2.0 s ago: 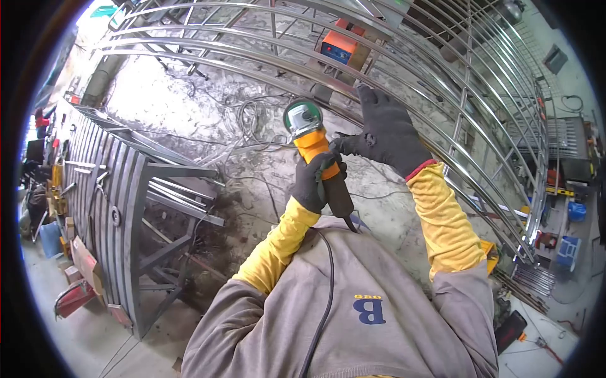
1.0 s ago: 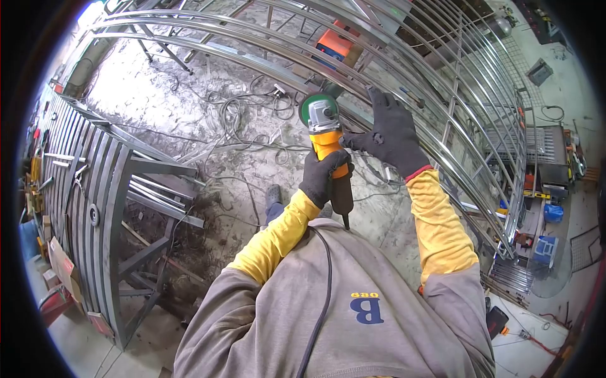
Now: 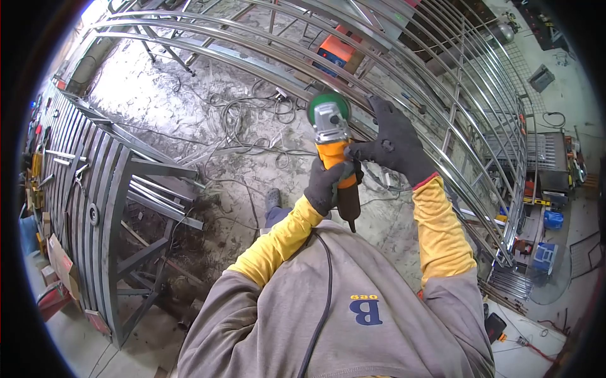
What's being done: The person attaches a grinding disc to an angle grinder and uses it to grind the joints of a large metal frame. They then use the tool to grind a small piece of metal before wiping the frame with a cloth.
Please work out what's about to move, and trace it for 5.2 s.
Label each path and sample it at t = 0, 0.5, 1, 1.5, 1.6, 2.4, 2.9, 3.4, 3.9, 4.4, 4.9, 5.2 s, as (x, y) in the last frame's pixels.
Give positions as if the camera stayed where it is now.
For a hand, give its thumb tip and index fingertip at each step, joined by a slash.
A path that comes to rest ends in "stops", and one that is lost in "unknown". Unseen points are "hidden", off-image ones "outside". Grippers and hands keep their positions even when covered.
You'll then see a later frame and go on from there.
orange angle grinder with green disc: (335, 159) (327, 171) (344, 160) (345, 157) (345, 157) (335, 155) (358, 173) (348, 158) (349, 158) (355, 154) (349, 157) (356, 154)
left hand: (344, 163)/(349, 151) (336, 169)/(337, 166) (351, 152)/(351, 149) (347, 148)/(351, 147) (347, 149)/(352, 149) (339, 151)/(345, 146) (368, 176)/(365, 165) (361, 159)/(356, 148) (362, 158)/(356, 146) (367, 155)/(361, 143) (361, 155)/(354, 144) (369, 156)/(361, 141)
right hand: (349, 151)/(373, 97) (355, 147)/(369, 98) (352, 148)/(363, 90) (354, 134)/(361, 97) (352, 135)/(359, 95) (348, 147)/(358, 89) (351, 150)/(360, 90) (348, 146)/(359, 88) (349, 144)/(355, 94) (351, 142)/(357, 94) stops

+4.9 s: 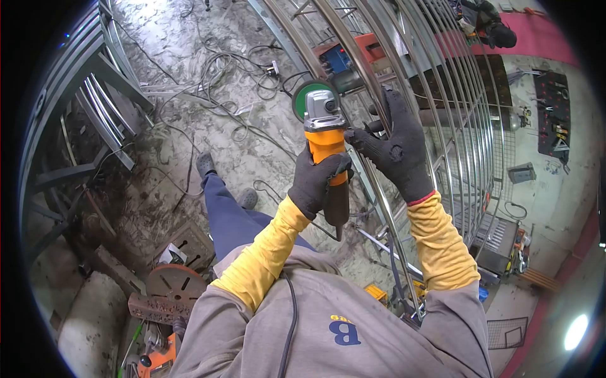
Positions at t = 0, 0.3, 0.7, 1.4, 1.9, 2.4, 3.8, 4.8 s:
orange angle grinder with green disc: (328, 154) (341, 154) (330, 152) (334, 148) (332, 147) (329, 149) (321, 152) (317, 142)
left hand: (344, 158)/(339, 143) (357, 163)/(352, 144) (345, 158)/(341, 141) (345, 152)/(346, 138) (337, 153)/(347, 142) (337, 153)/(346, 144) (328, 151)/(335, 146) (328, 142)/(334, 139)

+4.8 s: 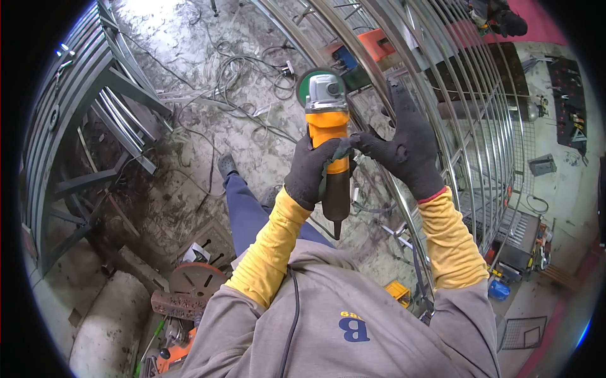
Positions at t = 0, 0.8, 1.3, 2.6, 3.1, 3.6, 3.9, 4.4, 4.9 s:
orange angle grinder with green disc: (329, 142) (334, 143) (323, 145) (326, 159) (326, 149) (333, 152) (336, 147) (318, 150) (337, 167)
left hand: (340, 142)/(347, 138) (336, 143)/(353, 139) (322, 136)/(339, 134) (314, 148)/(346, 143) (319, 142)/(350, 137) (325, 146)/(352, 141) (330, 144)/(354, 142) (322, 146)/(332, 141) (346, 167)/(350, 159)
right hand: (351, 142)/(394, 81) (350, 142)/(391, 81) (350, 142)/(391, 82) (350, 153)/(393, 81) (353, 153)/(393, 82) (359, 150)/(393, 82) (369, 142)/(392, 85) (351, 141)/(395, 81) (367, 134)/(396, 80)

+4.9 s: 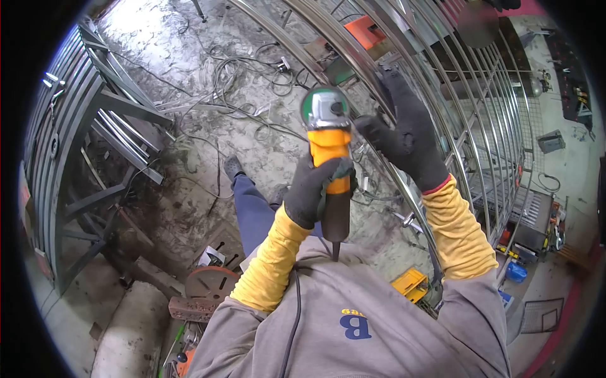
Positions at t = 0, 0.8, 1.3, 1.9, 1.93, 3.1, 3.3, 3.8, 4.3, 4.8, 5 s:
orange angle grinder with green disc: (331, 163) (297, 118) (293, 115) (278, 117) (274, 113) (321, 171) (343, 179) (354, 161) (354, 153) (318, 187) (332, 172)
left hand: (340, 163)/(345, 154) (311, 117)/(310, 112) (308, 117)/(306, 108) (287, 123)/(289, 111) (287, 120)/(287, 109) (331, 178)/(334, 167) (360, 175)/(360, 171) (362, 156)/(375, 149) (365, 144)/(375, 143) (327, 184)/(335, 175) (342, 174)/(344, 162)
right hand: (355, 128)/(382, 66) (390, 101)/(390, 70) (386, 101)/(389, 64) (374, 102)/(382, 67) (373, 103)/(382, 68) (397, 94)/(400, 74) (380, 163)/(408, 133) (367, 167)/(361, 150) (372, 160)/(367, 137) (333, 200)/(333, 173) (346, 188)/(347, 158)

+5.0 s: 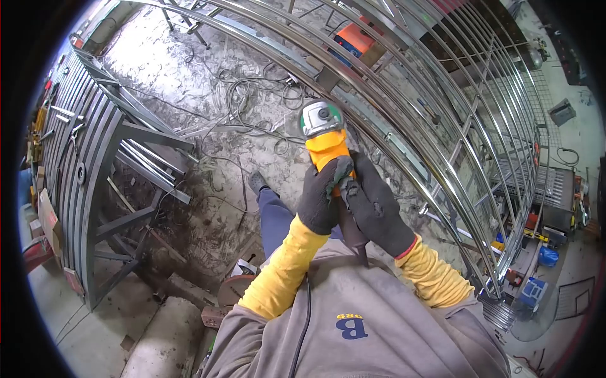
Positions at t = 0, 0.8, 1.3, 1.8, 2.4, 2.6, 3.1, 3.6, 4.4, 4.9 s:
orange angle grinder with green disc: (334, 170) (362, 168) (346, 175) (290, 127) (308, 172) (320, 186) (363, 211) (382, 264) (395, 325) (480, 291)
left hand: (345, 171)/(346, 160) (373, 164)/(376, 156) (354, 192)/(353, 178) (301, 139)/(293, 123) (323, 164)/(320, 165) (335, 189)/(329, 183) (360, 229)/(346, 208) (347, 258)/(351, 256) (398, 328)/(398, 316) (396, 258)/(392, 253)
right hand: (346, 182)/(345, 155) (374, 179)/(371, 161) (348, 193)/(364, 160) (289, 144)/(306, 108) (321, 171)/(307, 167) (338, 191)/(319, 183) (364, 201)/(350, 197) (391, 267)/(380, 252) (398, 330)/(398, 317) (486, 299)/(488, 278)

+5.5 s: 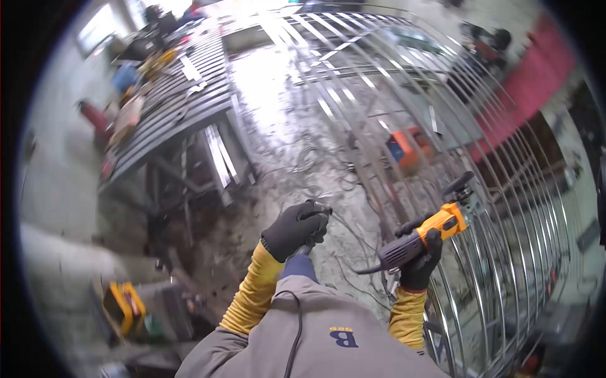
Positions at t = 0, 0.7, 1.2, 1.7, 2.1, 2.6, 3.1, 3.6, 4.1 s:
orange angle grinder with green disc: (432, 230) (424, 221) (424, 227) (362, 277) (343, 288) (350, 292) (352, 291) (352, 289) (390, 250)
green polishing compound block: hidden (150, 349) (149, 324) (231, 302) (297, 261) (324, 255) (324, 245) (320, 243) (241, 217)
left hand: (322, 222)/(326, 220) (156, 359)/(147, 351) (154, 323)/(141, 321) (222, 316)/(214, 293) (299, 271)/(289, 250) (330, 265)/(321, 251) (325, 254)/(318, 231) (318, 250)/(316, 223) (238, 214)/(237, 209)
right hand: (433, 231)/(423, 214) (428, 214)/(413, 214) (425, 225)/(417, 218) (358, 282)/(346, 277) (340, 297)/(332, 289) (347, 297)/(340, 288) (349, 298)/(343, 287) (349, 297)/(340, 283) (385, 260)/(376, 245)

